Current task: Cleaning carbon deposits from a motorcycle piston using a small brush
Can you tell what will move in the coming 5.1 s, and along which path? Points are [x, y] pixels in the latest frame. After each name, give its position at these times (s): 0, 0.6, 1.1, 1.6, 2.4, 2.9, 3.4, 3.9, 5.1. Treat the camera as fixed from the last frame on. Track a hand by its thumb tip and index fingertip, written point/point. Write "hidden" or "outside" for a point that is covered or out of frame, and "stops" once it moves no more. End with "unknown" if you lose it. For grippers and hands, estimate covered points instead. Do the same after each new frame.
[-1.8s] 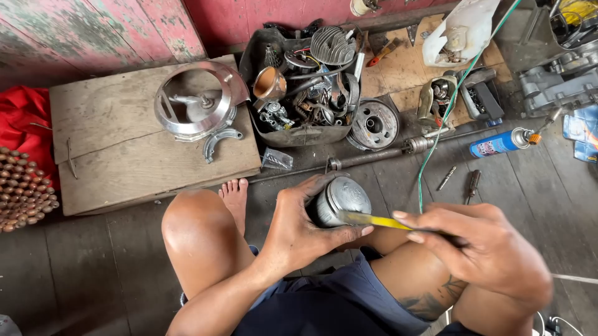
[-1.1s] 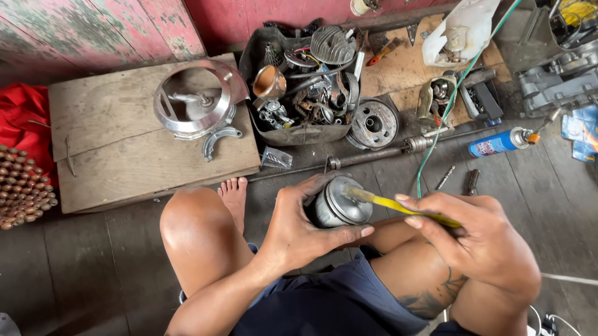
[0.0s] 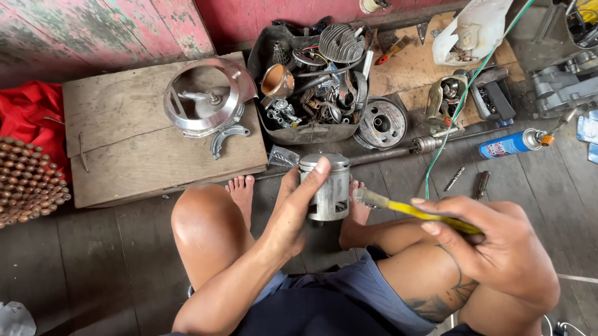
silver metal piston: [326, 189] [327, 191] [333, 199] [335, 204] [335, 204] [330, 205] [333, 204] [336, 211] [328, 212]
small yellow-handled wire brush: [420, 213] [389, 219] [372, 241] [392, 219] [383, 232] [393, 222] [378, 243] [400, 224] [407, 219]
left hand: [324, 162]/[326, 161] [325, 156]/[352, 193] [314, 159]/[342, 182] [318, 159]/[345, 199] [327, 156]/[358, 198] [329, 164]/[356, 191] [336, 173]/[363, 193] [339, 174]/[363, 195] [322, 169]/[358, 189]
right hand: [429, 229]/[428, 213] [404, 232]/[397, 223] [390, 247]/[380, 239] [406, 234]/[402, 229] [405, 242]/[398, 237] [407, 238]/[404, 230] [399, 247]/[390, 245] [419, 232]/[412, 220] [421, 227]/[418, 214]

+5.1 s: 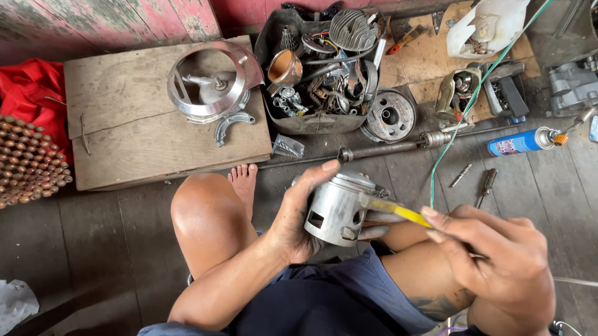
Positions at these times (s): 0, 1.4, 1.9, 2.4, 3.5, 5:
small yellow-handled wire brush: [420, 219] [397, 240] [402, 238] [404, 242] [406, 239] [413, 231]
left hand: [335, 164]/[371, 186] [338, 177]/[371, 185] [336, 177]/[382, 189] [336, 187]/[384, 193] [342, 176]/[365, 187] [332, 175]/[372, 185]
right hand: [435, 228]/[433, 215] [418, 246]/[407, 235] [429, 241]/[416, 245] [427, 249]/[424, 253] [420, 243]/[418, 238] [430, 237]/[433, 242]

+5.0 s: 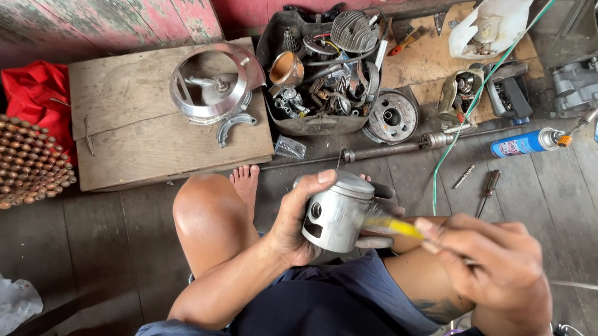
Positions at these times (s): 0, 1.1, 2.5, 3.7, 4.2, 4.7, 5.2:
silver metal piston: [337, 212] [336, 209] [339, 210] [345, 202] [343, 207] [348, 212] [344, 209]
small yellow-handled wire brush: [413, 231] [392, 253] [386, 259] [457, 214] [420, 219] [388, 262] [421, 222]
left hand: [332, 175]/[372, 185] [329, 169]/[388, 190] [332, 170]/[390, 194] [335, 159]/[376, 187] [349, 174]/[390, 209] [356, 186]/[382, 199] [345, 178]/[391, 212]
right hand: [431, 237]/[433, 242] [416, 250]/[404, 247] [411, 256]/[399, 253] [466, 222]/[474, 212] [435, 226]/[432, 216] [415, 263]/[398, 257] [434, 232]/[432, 219]

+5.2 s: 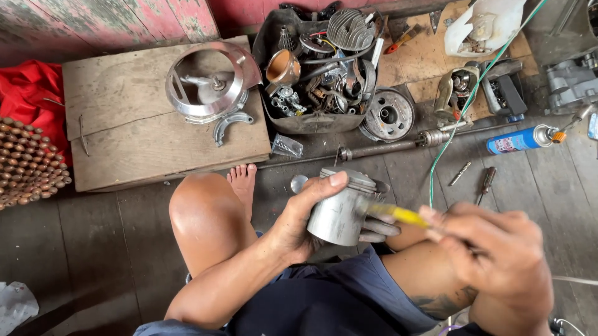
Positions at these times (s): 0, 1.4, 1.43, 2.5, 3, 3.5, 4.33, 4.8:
small yellow-handled wire brush: [418, 219] [400, 239] [410, 228] [394, 248] [401, 249] [397, 255] [386, 263] [404, 245]
left hand: [342, 176]/[388, 210] [332, 170]/[363, 192] [333, 170]/[362, 191] [335, 170]/[370, 191] [325, 166]/[381, 190] [311, 176]/[371, 197] [336, 175]/[382, 196] [328, 172]/[367, 188]
right hand: [430, 229]/[428, 216] [429, 244]/[416, 245] [431, 247]/[414, 249] [428, 256]/[413, 255] [436, 255]/[426, 261] [414, 257]/[407, 248] [414, 258]/[399, 253] [434, 240]/[416, 241]

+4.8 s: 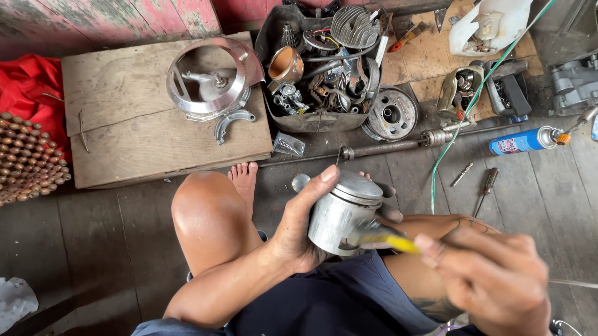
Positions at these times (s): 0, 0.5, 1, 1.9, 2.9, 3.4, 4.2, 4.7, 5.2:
small yellow-handled wire brush: [410, 245] [404, 250] [410, 236] [399, 255] [425, 254] [418, 237] [425, 228] [401, 248] [396, 246]
left hand: [334, 170]/[374, 187] [334, 164]/[382, 191] [328, 161]/[384, 188] [313, 160]/[374, 183] [304, 164]/[374, 193] [341, 179]/[395, 190] [342, 170]/[374, 178] [328, 171]/[372, 181] [348, 171]/[385, 192]
right hand: [441, 241]/[423, 242] [424, 250]/[413, 246] [442, 238]/[433, 251] [429, 253]/[421, 265] [454, 256]/[442, 246] [437, 237]/[430, 234] [450, 230]/[442, 229] [422, 248]/[414, 244] [410, 250]/[412, 251]

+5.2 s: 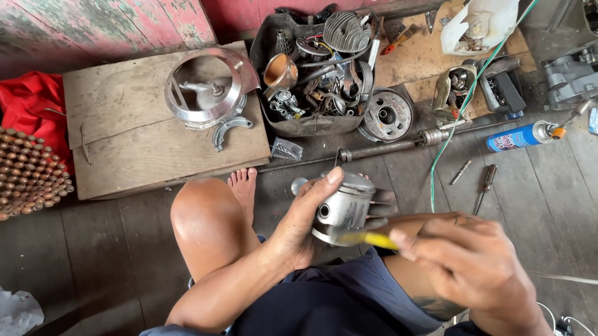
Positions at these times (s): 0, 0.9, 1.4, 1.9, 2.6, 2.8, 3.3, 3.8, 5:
silver metal piston: [343, 208] [345, 209] [343, 210] [340, 208] [340, 210] [341, 209] [333, 202] [335, 200] [356, 154]
small yellow-handled wire brush: [390, 243] [389, 240] [415, 221] [392, 239] [415, 223] [412, 221] [412, 212] [411, 210] [506, 150]
left hand: [339, 171]/[376, 190] [347, 171]/[374, 183] [341, 169]/[370, 185] [338, 169]/[368, 185] [336, 171]/[367, 181] [340, 175]/[366, 183] [330, 167]/[364, 185] [325, 161]/[363, 180] [348, 90]/[399, 127]
right hand: [403, 246]/[405, 247] [406, 236]/[401, 239] [430, 222]/[425, 215] [406, 240]/[404, 243] [438, 223]/[430, 222] [433, 226]/[423, 215] [427, 218]/[429, 216] [425, 221]/[423, 214] [507, 176]/[509, 126]

